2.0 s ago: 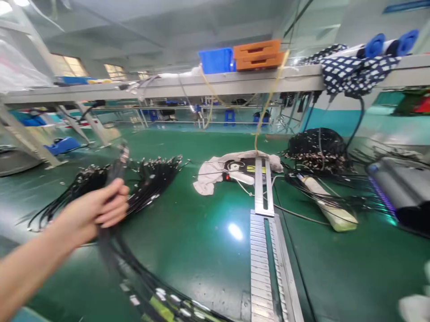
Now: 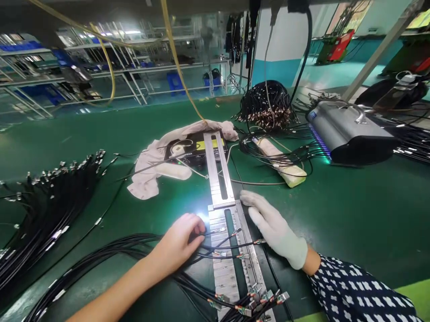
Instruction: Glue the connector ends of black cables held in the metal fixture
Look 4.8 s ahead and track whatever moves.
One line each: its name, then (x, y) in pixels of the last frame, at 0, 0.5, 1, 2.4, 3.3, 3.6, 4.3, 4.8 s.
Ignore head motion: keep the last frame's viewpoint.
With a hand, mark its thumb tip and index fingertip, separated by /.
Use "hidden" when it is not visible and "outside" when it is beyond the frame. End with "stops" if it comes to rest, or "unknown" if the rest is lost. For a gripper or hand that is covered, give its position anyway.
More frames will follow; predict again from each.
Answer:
bundle of black cables with connectors: (138, 243) (150, 234) (155, 230) (95, 281) (126, 259) (129, 253) (136, 249) (136, 249)
left hand: (201, 235)/(202, 236) (208, 219)/(220, 218) (209, 220)/(221, 218) (170, 274)/(168, 284) (206, 238)/(213, 236) (202, 228)/(217, 223) (204, 225)/(218, 223) (200, 231)/(216, 225)
right hand: (252, 209)/(241, 198) (254, 199)/(244, 197) (252, 203)/(243, 202) (261, 291)/(248, 300) (252, 210)/(246, 214) stops

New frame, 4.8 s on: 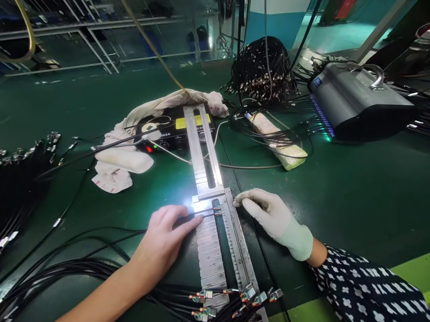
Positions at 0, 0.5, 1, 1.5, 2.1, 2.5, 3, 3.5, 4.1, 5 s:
bundle of black cables with connectors: (91, 267) (68, 286) (62, 294) (52, 303) (85, 268) (79, 275) (55, 294) (69, 286) (78, 277) (85, 271)
left hand: (183, 227)/(202, 220) (183, 233)/(203, 219) (205, 239)/(217, 219) (211, 232)/(222, 216) (209, 229)/(219, 217) (208, 231)/(217, 219) (171, 300)/(173, 306) (192, 233)/(199, 234) (173, 273)/(179, 273) (188, 230)/(202, 225)
right hand: (244, 201)/(236, 204) (243, 201)/(236, 205) (243, 201)/(235, 205) (238, 199)/(233, 201) (239, 195)/(233, 198) (239, 195)/(232, 198) (246, 214)/(239, 216) stops

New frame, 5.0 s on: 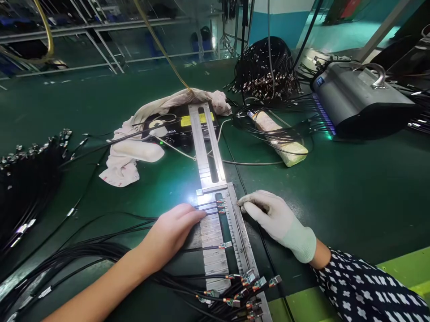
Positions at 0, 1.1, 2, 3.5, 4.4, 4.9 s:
bundle of black cables with connectors: (101, 250) (99, 253) (95, 261) (117, 238) (68, 271) (95, 257)
left hand: (192, 220)/(206, 216) (191, 225)/(211, 221) (198, 282)/(198, 288) (193, 232)/(209, 228) (182, 298)/(194, 295) (211, 238)/(216, 241)
right hand: (247, 204)/(239, 206) (246, 204)/(239, 207) (248, 209)/(240, 210) (246, 206)/(239, 208) (254, 223)/(247, 227) (252, 216)/(244, 218)

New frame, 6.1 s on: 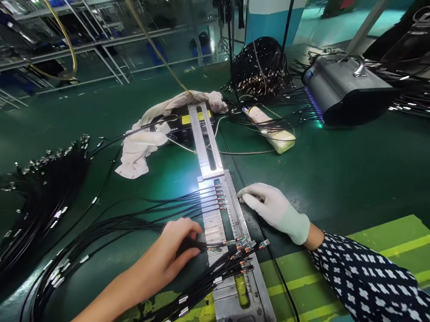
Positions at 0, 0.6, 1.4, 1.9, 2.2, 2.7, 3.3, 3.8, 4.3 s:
bundle of black cables with connectors: (118, 224) (117, 223) (125, 221) (126, 221) (118, 222) (108, 233) (109, 231) (109, 229) (100, 230)
slotted metal sliding plate: (206, 140) (206, 140) (206, 140) (206, 140) (206, 140) (206, 140) (206, 140) (205, 141) (205, 130)
left hand: (195, 242)/(201, 235) (189, 232)/(196, 234) (199, 222)/(213, 216) (203, 221)/(215, 215) (202, 225)/(215, 217) (214, 220)/(226, 212) (208, 217)/(216, 208) (203, 177)/(200, 178) (194, 218)/(198, 209)
right hand: (245, 197)/(239, 199) (245, 195)/(239, 198) (244, 195)/(238, 197) (245, 195)/(238, 197) (245, 193)/(239, 196) (244, 196)/(238, 198) (244, 194)/(238, 194) (228, 195)/(224, 184) (239, 212)/(235, 204)

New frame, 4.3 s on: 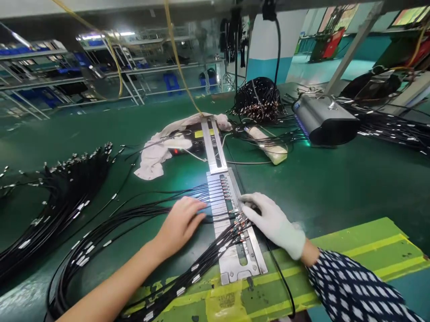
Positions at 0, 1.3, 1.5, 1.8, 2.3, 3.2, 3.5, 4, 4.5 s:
bundle of black cables with connectors: (128, 215) (143, 207) (146, 206) (147, 207) (150, 204) (151, 203) (152, 204) (155, 202) (149, 204)
left hand: (204, 210)/(208, 205) (207, 211)/(214, 207) (205, 209)/(216, 202) (204, 208)/(217, 203) (204, 206)/(216, 201) (203, 206)/(218, 199) (202, 208)/(216, 200) (212, 206)/(223, 200) (201, 210)/(219, 203)
right hand: (242, 207)/(239, 202) (247, 188)/(242, 188) stops

